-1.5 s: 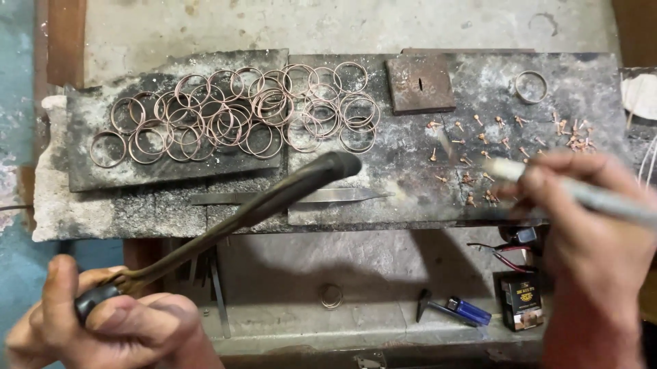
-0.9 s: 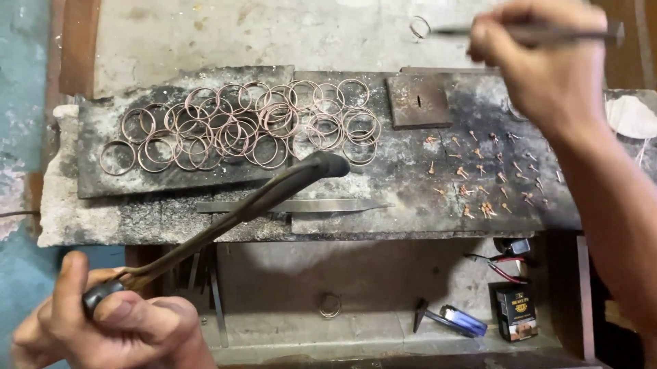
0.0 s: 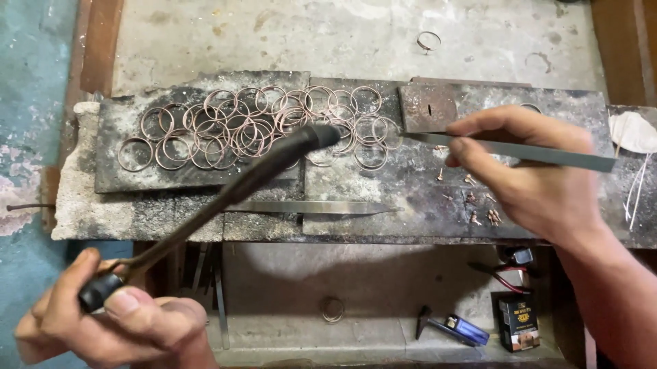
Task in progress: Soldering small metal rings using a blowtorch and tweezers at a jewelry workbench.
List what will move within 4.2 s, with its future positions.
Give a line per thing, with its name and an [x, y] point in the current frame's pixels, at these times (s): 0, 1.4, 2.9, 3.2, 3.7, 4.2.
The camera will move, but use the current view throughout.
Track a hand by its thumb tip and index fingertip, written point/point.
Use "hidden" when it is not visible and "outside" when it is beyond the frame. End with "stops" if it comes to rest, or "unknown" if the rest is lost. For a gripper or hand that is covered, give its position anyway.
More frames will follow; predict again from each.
brass blowtorch: [214, 208] [412, 120] [260, 125] [191, 138] [185, 186] [181, 214]
long steel tweezers: [510, 150] [513, 244] [478, 294] [621, 314] outside outside
steel cross-lock tweezers: [300, 207] [321, 206] [315, 205] stops
thin copper ring: [386, 133] [407, 203] stops
thin solder wire: [635, 184] [635, 184] [635, 184] [635, 184] [635, 184] outside
left hand: [119, 301]/[82, 256] [351, 215]/[328, 192] [247, 232]/[210, 221] [200, 242]/[147, 221] unknown
right hand: [452, 147]/[453, 129] [475, 232]/[475, 239] [441, 283]/[450, 270] [601, 279]/[580, 270] outside outside

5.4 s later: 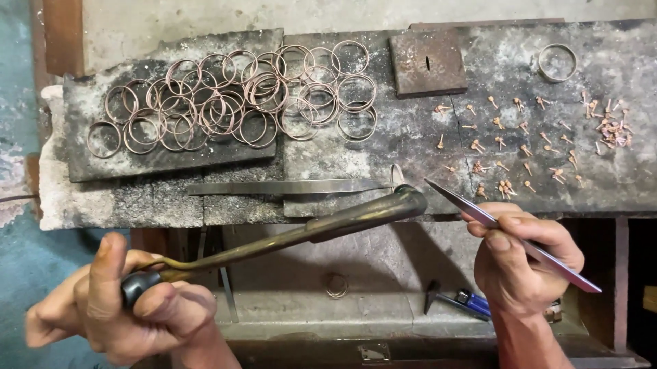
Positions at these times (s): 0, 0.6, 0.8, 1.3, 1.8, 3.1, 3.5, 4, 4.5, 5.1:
brass blowtorch: [282, 241] [281, 243] [282, 240] [281, 240] [280, 242] [282, 238] [277, 236] [232, 217] [223, 219] [219, 225]
long steel tweezers: [513, 237] [516, 233] [515, 234] [513, 233] [514, 232] [509, 235] [511, 233] [621, 131] [590, 161] [585, 221]
thin solder wire: hidden [488, 120] [481, 127] [465, 144] [451, 159] [447, 153] [444, 160] [489, 52] [431, 82] [431, 82]
left hand: [141, 300]/[112, 236] [138, 301]/[114, 236] [141, 300]/[112, 235] [138, 297]/[111, 232] [138, 299]/[110, 233] [141, 294]/[115, 231] [137, 297]/[103, 235] [117, 290]/[74, 237] [111, 294]/[70, 241] [110, 297]/[69, 248]
right hand: [495, 241]/[507, 225] [499, 239]/[513, 223] [497, 240]/[513, 223] [496, 241]/[510, 224] [498, 241]/[513, 223] [488, 239]/[501, 224] [494, 239]/[506, 223] [550, 116]/[555, 107] [549, 144]/[563, 128] [551, 195]/[565, 193]

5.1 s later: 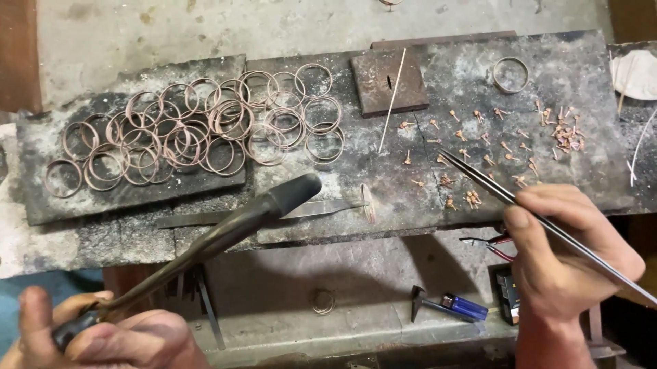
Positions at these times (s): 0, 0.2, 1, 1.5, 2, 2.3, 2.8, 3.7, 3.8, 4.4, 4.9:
brass blowtorch: [190, 256] [194, 262] [197, 252] [195, 253] [194, 253] [194, 255] [195, 254] [204, 259] [201, 260] [208, 257] [217, 259]
long steel tweezers: [546, 225] [566, 235] [558, 276] [558, 277] [496, 261] [556, 281] [560, 274] [494, 245] [503, 255] [453, 267] [470, 262]
small copper stud: [450, 203] [450, 203] [450, 203] [449, 202] [385, 208] [449, 202] [450, 202] [379, 203] [387, 206] [383, 206] [385, 197]
left hand: [72, 347]/[25, 299] [91, 341]/[80, 307] [91, 334]/[42, 285] [90, 331]/[42, 285] [93, 333]/[43, 288] [93, 339]/[81, 303] [92, 337]/[51, 302] [85, 333]/[37, 291] [83, 335]/[34, 292] [80, 342]/[39, 288] [90, 337]/[53, 283]
right hand: [514, 202]/[526, 199] [545, 217]/[562, 216] [524, 258]/[535, 251] [521, 252]/[529, 251] [460, 247]/[470, 240] [525, 264]/[532, 258] [533, 255]/[539, 255] [448, 238]/[455, 228] [459, 246]/[468, 234] [440, 253]/[440, 241] [446, 249]/[455, 239]

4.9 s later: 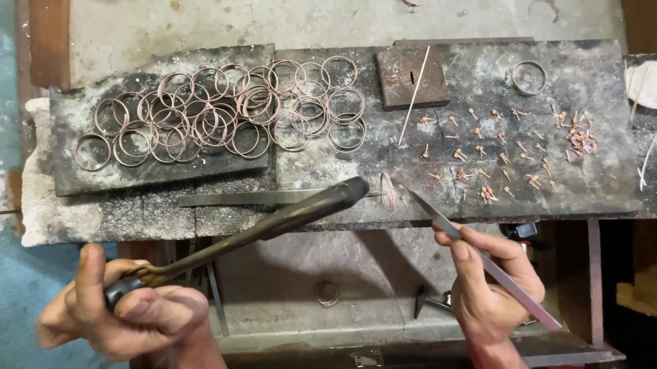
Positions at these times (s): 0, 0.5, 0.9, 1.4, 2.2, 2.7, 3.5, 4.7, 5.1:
brass blowtorch: [241, 238] [271, 247] [273, 243] [274, 246] [277, 248] stops
long steel tweezers: [483, 258] [492, 255] [491, 240] [489, 239] [488, 237] stops
left hand: [124, 300]/[89, 248] [118, 309]/[87, 240] [128, 303]/[101, 236] [130, 305]/[100, 238] [135, 303]/[104, 238] [131, 305]/[101, 240] [130, 305]/[101, 241] [136, 301]/[97, 247] [132, 300]/[102, 241]
right hand: [459, 245]/[469, 235] [469, 249]/[480, 239] [477, 243]/[483, 228] [474, 241]/[480, 228] [472, 239]/[477, 225] [471, 238]/[474, 223] [470, 238]/[476, 223] [472, 238]/[477, 224] [476, 236]/[481, 222]

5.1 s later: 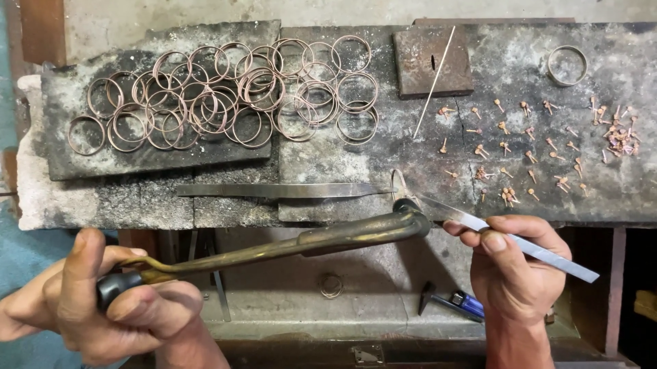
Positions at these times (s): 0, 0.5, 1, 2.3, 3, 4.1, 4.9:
brass blowtorch: [275, 249] [273, 251] [272, 252] [273, 250] [274, 250] [273, 251] [255, 235]
left hand: [119, 300]/[90, 234] [120, 305]/[84, 239] [115, 304]/[81, 238] [119, 304]/[93, 238] [118, 304]/[85, 236] [118, 304]/[81, 237] [103, 301]/[57, 236]

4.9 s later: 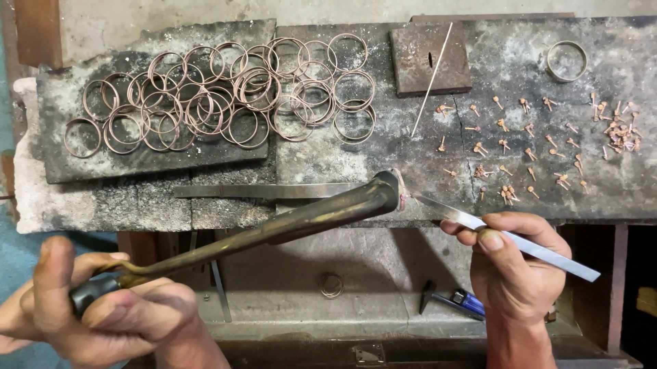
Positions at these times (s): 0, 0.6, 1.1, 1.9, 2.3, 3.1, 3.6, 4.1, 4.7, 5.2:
brass blowtorch: [251, 238] [255, 248] [264, 262] [272, 263] [272, 263] [275, 262] [276, 262] [276, 260] [268, 257] [171, 89]
long steel tweezers: [507, 237] [509, 241] [511, 241] [509, 240] [508, 240] [507, 240] [507, 241] [507, 241] [508, 241] [480, 253]
left hand: [97, 307]/[51, 242] [100, 318]/[53, 251] [110, 331]/[57, 262] [112, 325]/[63, 259] [118, 320]/[63, 260] [120, 307]/[62, 258] [126, 311]/[67, 256] [124, 314]/[65, 258] [113, 310]/[56, 255] [96, 215]/[42, 193]
right hand: [489, 238]/[494, 221] [495, 242]/[497, 226] [493, 240]/[496, 224] [491, 241]/[497, 224] [491, 241]/[495, 225] [490, 241]/[495, 224] [491, 242]/[496, 224] [490, 241]/[494, 226] [494, 242]/[497, 223] [448, 239]/[462, 229]

